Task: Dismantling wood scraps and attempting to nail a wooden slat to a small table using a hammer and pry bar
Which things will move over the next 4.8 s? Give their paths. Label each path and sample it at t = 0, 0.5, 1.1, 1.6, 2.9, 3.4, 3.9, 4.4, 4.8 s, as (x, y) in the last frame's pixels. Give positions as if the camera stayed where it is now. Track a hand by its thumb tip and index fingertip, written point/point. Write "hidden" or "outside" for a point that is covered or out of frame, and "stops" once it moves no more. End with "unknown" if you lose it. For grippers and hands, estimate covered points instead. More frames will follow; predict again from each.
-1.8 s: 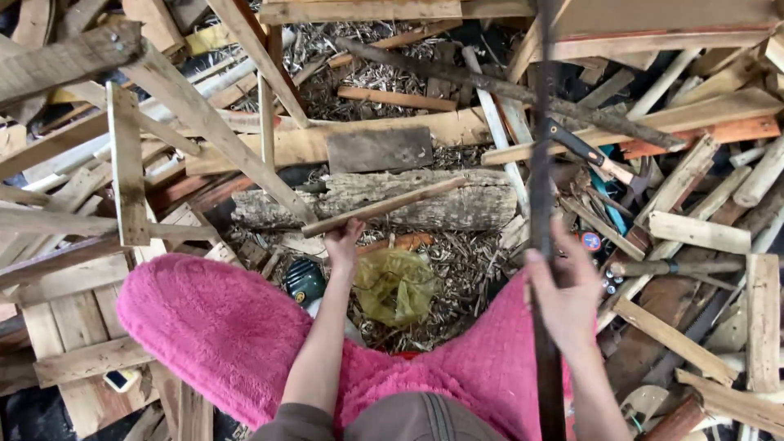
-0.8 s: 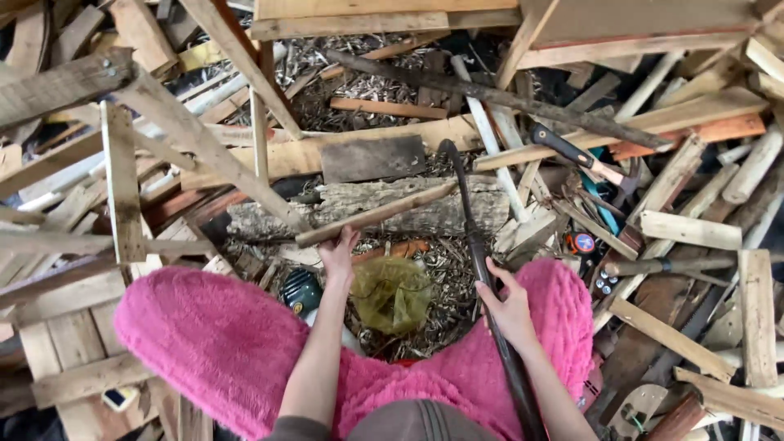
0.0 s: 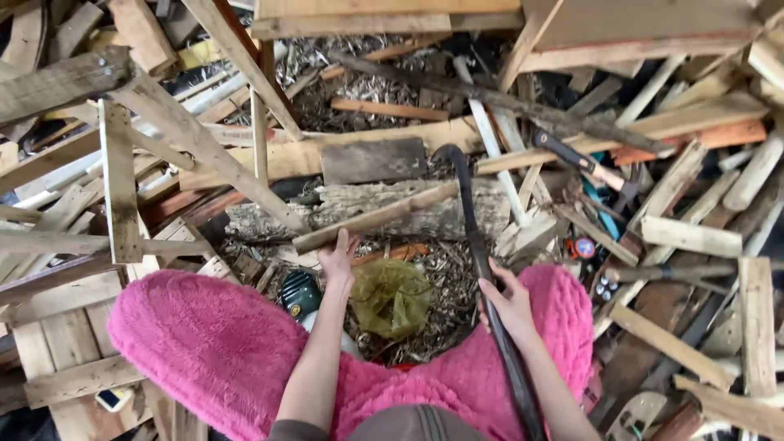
short wooden slat: (376, 216) (373, 218) (373, 214) (373, 216) (373, 215) (397, 212) (457, 246) (459, 292) (472, 280)
long-handled hooked blade: (485, 279) (486, 277) (478, 273) (463, 272) (497, 222) (485, 277) (603, 319) (622, 322) (622, 322)
left hand: (343, 227)/(342, 233) (338, 230)/(334, 236) (342, 219)/(344, 228) (336, 218)/(345, 229) (337, 216)/(335, 234) (342, 224)/(354, 235) (396, 225)/(406, 215) (447, 248)/(437, 248) (449, 237)/(450, 243)
right hand: (482, 279)/(488, 261) (483, 280)/(491, 256) (479, 295)/(490, 259) (483, 300)/(489, 276) (505, 261)/(523, 233) (495, 297)/(498, 270) (590, 326)/(617, 295) (566, 325)/(566, 302) (469, 339)/(456, 330)

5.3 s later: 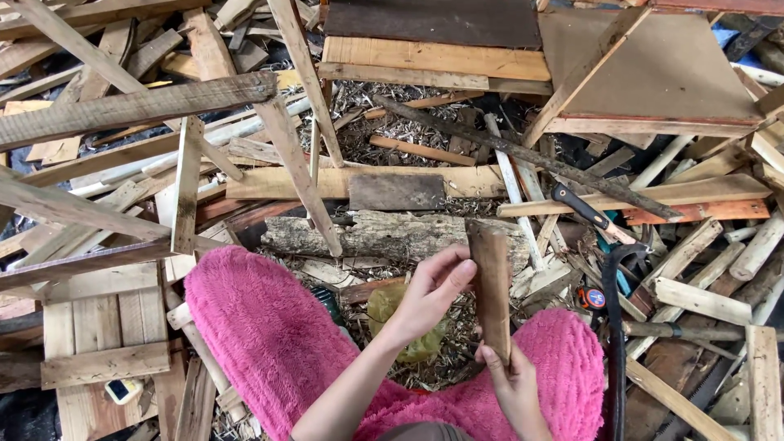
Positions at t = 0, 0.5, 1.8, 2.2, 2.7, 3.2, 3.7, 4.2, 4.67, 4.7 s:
short wooden slat: (492, 298) (472, 295) (422, 104) (433, 124) (541, 161) (688, 260) (713, 283) (752, 259) (747, 106) (712, 106)
wooden table frame: (187, 186) (187, 186) (209, 221) (212, 204) (245, 193) (401, 202) (420, 223) (416, 212) (428, 200) (428, 200)
left hand: (472, 269)/(486, 266) (444, 265)/(495, 238) (77, 194)/(64, 196) (80, 200)/(85, 210) (109, 178)/(131, 193) (347, 192)/(331, 221) (392, 223)/(377, 248) (402, 250)/(380, 248) (292, 231)/(284, 222) (292, 220)/(285, 209)
right hand: (486, 352)/(481, 340) (486, 361)/(508, 323) (381, 194)/(372, 189) (361, 185)/(355, 176) (462, 178)/(441, 157) (646, 252)/(620, 226) (629, 284)/(609, 261) (673, 298)/(682, 296) (781, 202)/outside (763, 200)/outside

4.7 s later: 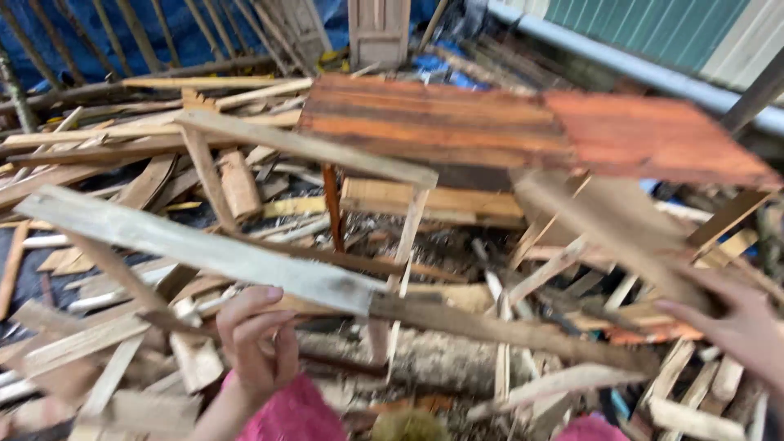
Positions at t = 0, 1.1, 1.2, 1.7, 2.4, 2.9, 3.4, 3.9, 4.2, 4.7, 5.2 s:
short wooden slat: (612, 241) (508, 227) (504, 228) (463, 219) (470, 232) (460, 226) (463, 225) (461, 220) (421, 208) (350, 194) (369, 192)
wooden table frame: (399, 304) (379, 299) (375, 300) (380, 297) (392, 308) (393, 313) (389, 316) (395, 316) (383, 304) (338, 283) (344, 289)
left hand: (294, 316)/(291, 307) (394, 183)/(394, 193) (395, 181)/(398, 190) (396, 192)/(370, 201) (388, 199)/(362, 202) (380, 189)/(359, 201) (386, 191)/(364, 189) (373, 186)/(362, 191) (335, 173)/(321, 182) (239, 161)/(231, 174) (275, 157)/(260, 158)
right hand: (662, 313)/(677, 273) (558, 262)/(544, 227) (556, 263)/(540, 227) (524, 246)/(505, 215) (584, 253)/(562, 250) (576, 249)/(555, 260) (572, 240)/(561, 244) (569, 241)/(557, 242) (539, 231)/(528, 237) (472, 207)/(464, 213) (480, 212)/(466, 210)

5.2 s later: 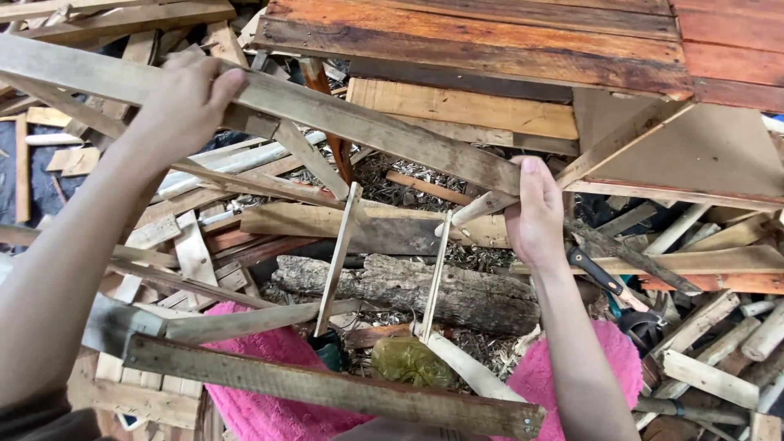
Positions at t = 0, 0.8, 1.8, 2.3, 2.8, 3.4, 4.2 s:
short wooden slat: (374, 131) (390, 145) (401, 128) (400, 122) (397, 123) (415, 140) (396, 157)
wooden table frame: (339, 257) (336, 262) (343, 264) (340, 264) (339, 265) (360, 275) (370, 268)
left hand: (239, 75)/(223, 74) (106, 127)/(163, 74) unknown
right hand: (527, 165)/(508, 161) (543, 171)/(518, 177) (545, 165)/(509, 186) (548, 160)/(513, 183) (542, 168)/(510, 174) (581, 181)/(512, 187) (559, 193)/(503, 178)

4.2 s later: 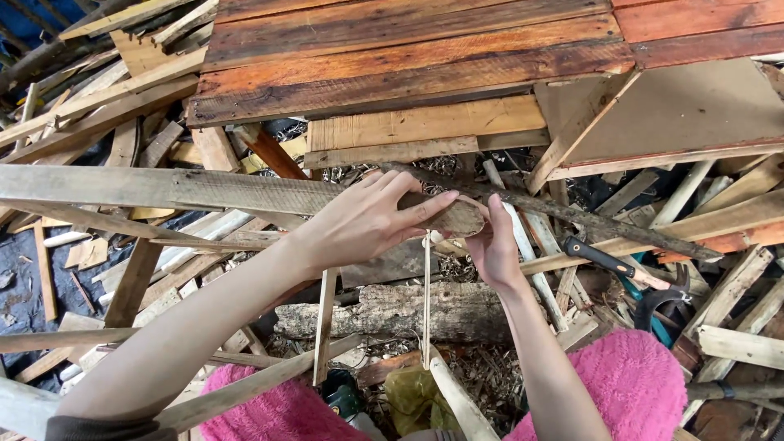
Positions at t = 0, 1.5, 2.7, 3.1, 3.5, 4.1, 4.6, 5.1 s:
short wooden slat: (325, 200) (304, 180) (382, 204) (382, 205) (358, 202) (311, 195) (323, 183) (323, 185)
wooden table frame: (326, 312) (302, 309) (310, 311) (306, 309) (312, 309) (312, 313) (307, 310) (303, 313)
left hand: (424, 228)/(455, 191) outside (403, 416)/(415, 348) (408, 399)/(401, 409) (412, 398)/(405, 404) (421, 393)/(415, 391) (415, 393)/(410, 399) unknown
right hand: (499, 199)/(447, 192) (489, 193)/(460, 176) (487, 205)/(469, 167) (490, 208)/(468, 171) (491, 205)/(470, 172) (484, 208)/(458, 191) (490, 194)/(469, 175) (502, 193)/(468, 188)

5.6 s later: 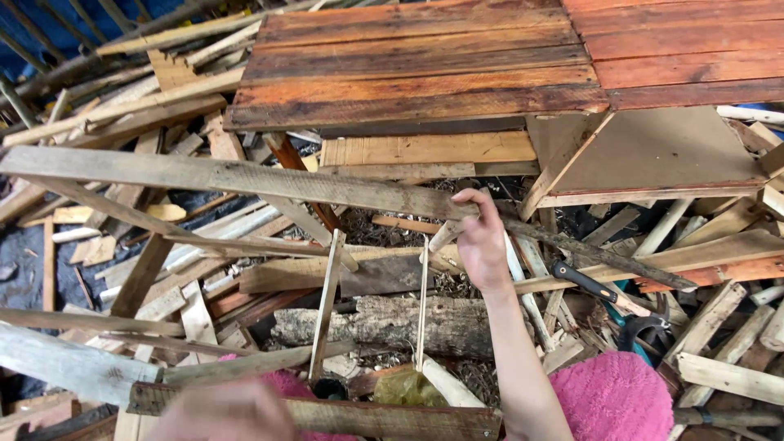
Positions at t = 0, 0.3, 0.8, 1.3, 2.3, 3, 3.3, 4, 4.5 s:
short wooden slat: (343, 192) (358, 183) (358, 185) (364, 195) (363, 192) (347, 191) (350, 191) (346, 189) (355, 181)
long-handled hooked blade: (628, 337) (628, 337) (628, 337) (628, 337) (628, 337) (628, 337) (628, 337) (628, 337) (639, 420)
wooden table frame: (327, 304) (333, 307) (352, 304) (351, 308) (355, 307) (348, 306) (349, 307) (355, 296) (377, 283)
small nail: hidden hidden (482, 195) (471, 208) (475, 210) (479, 211) (485, 213) (479, 210) (476, 205)
left hand: outside (404, 249)/(416, 236) (479, 190)/(483, 179) (473, 199)/(480, 193) (474, 203)/(474, 193) (475, 205)/(475, 193) (477, 211)/(478, 199) (468, 212)/(470, 204) (463, 207)/(470, 197)
right hand: (458, 225)/(457, 195) (451, 208)/(458, 186) (440, 212)/(451, 189) (441, 223)/(450, 195) (442, 218)/(452, 188) (446, 220)/(454, 188) (452, 236)/(481, 186) (640, 369)/(640, 354) outside

